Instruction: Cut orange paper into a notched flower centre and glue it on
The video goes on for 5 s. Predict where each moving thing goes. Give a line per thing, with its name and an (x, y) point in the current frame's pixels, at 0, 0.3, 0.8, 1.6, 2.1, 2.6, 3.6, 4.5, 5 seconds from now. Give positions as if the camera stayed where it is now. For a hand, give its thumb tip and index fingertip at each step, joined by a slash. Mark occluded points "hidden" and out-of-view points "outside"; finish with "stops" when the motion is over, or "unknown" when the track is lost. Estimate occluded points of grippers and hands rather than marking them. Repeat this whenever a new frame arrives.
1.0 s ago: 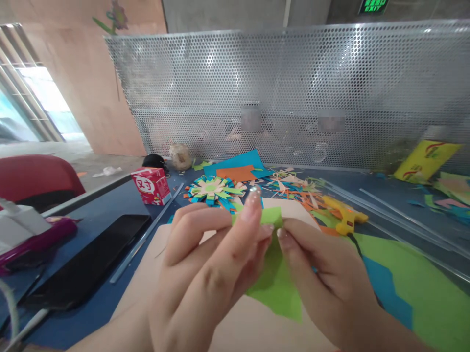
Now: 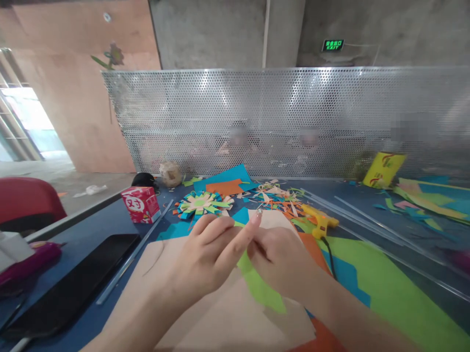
light green paper piece: (260, 282) (260, 287) (257, 282) (255, 260) (227, 233) (213, 204) (195, 190) (191, 185) (207, 191)
red and yellow scissors: hidden hidden hidden hidden (241, 274) (251, 256) (285, 226) (247, 225) (241, 231)
left hand: (237, 241)/(265, 216) (238, 245)/(266, 220) (242, 253)/(290, 270) (236, 232)/(237, 224) (218, 207)/(228, 239) (210, 206)/(209, 208) (195, 200)/(199, 200) (184, 192)/(188, 193) (199, 199)/(203, 198)
right hand: (248, 240)/(250, 258) (250, 242)/(251, 262) (243, 241)/(258, 260) (246, 226)/(263, 241) (246, 245)/(231, 235) (258, 243)/(251, 229) (269, 218)/(281, 226) (236, 225)/(248, 225) (233, 232)/(241, 233)

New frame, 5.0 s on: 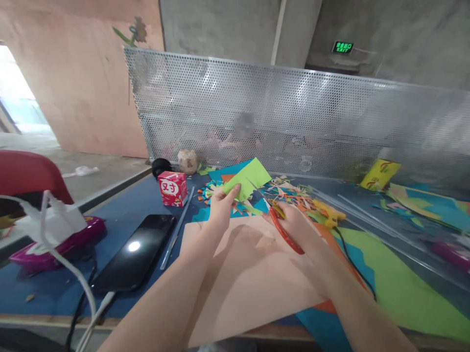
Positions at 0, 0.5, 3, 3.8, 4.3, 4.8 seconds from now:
light green paper piece: (247, 179) (249, 180) (292, 171) (272, 181) (270, 183) (267, 184)
red and yellow scissors: (275, 215) (275, 215) (289, 200) (274, 207) (272, 208) (270, 209)
left hand: (242, 186)/(239, 186) (243, 186)/(241, 186) (265, 157)/(262, 154) (282, 262)/(269, 230) unknown
right hand: (267, 216)/(273, 217) (266, 216)/(273, 219) (286, 195)/(285, 205) (267, 209)/(267, 205) unknown

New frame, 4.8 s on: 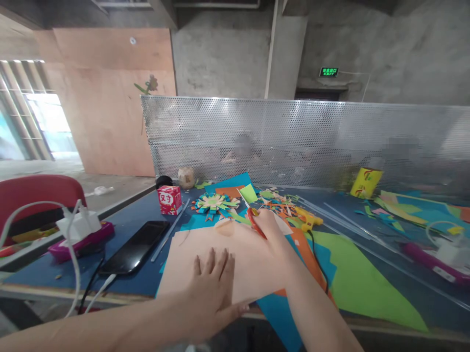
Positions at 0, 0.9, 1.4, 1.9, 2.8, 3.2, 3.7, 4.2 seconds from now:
light green paper piece: (249, 194) (270, 201) (260, 210) (257, 220) (240, 198) (245, 205) stops
red and yellow scissors: (251, 215) (275, 217) (266, 225) (264, 233) (271, 225) stops
small peach paper circle: (225, 227) (228, 225) (230, 224) (244, 243) stops
left hand: (249, 301)/(233, 255) (215, 214)/(228, 212) (236, 224)/(234, 211) (257, 219)/(253, 213) (242, 201)/(238, 201) (249, 207)/(247, 207) (247, 206)/(245, 207) (249, 207)/(248, 208)
right hand: (250, 212)/(252, 209) (269, 215)/(273, 222) (265, 220)/(267, 225) (265, 226)/(267, 222) (259, 223)/(265, 227) stops

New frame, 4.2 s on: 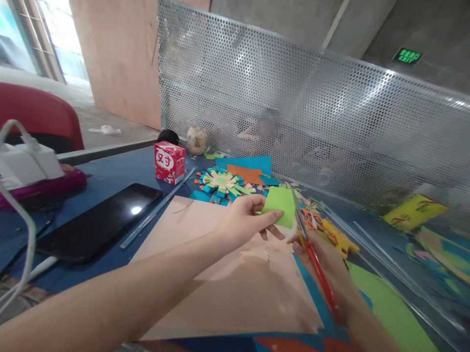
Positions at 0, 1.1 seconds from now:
right hand: (291, 240)/(291, 248) (292, 241)/(301, 254)

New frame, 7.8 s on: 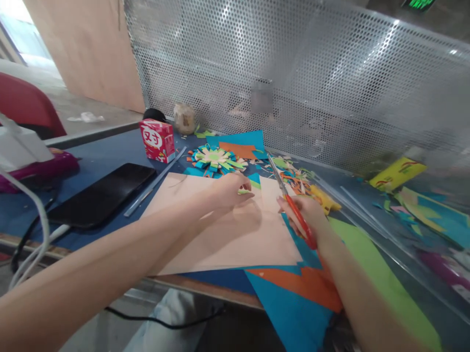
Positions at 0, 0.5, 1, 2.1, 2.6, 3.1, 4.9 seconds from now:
red and yellow scissors: (289, 202) (298, 197) (293, 197) (297, 194) (288, 189) (289, 189) hidden
notched orange paper piece: (238, 151) (238, 151) (238, 151) (238, 151) (247, 140) (255, 130) hidden
right hand: (274, 199)/(281, 213) (286, 189)/(287, 207) (281, 191)/(288, 207) (287, 184)/(293, 199) (282, 183)/(289, 197) (283, 182)/(285, 194) unknown

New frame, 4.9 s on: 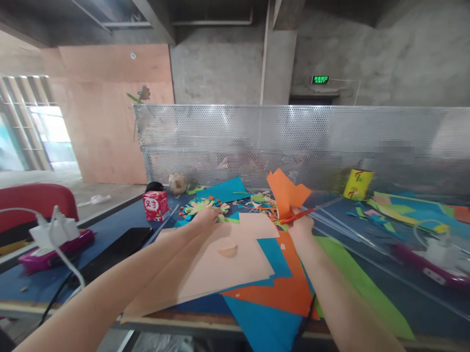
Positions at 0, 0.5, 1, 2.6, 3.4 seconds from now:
red and yellow scissors: hidden hidden (306, 212) (301, 208) (283, 213)
notched orange paper piece: hidden hidden (294, 190) (276, 191) (226, 185)
left hand: (216, 218)/(224, 214) (219, 220)/(223, 210) (223, 207)/(221, 199) (273, 213)/(275, 201) (218, 197)/(216, 194)

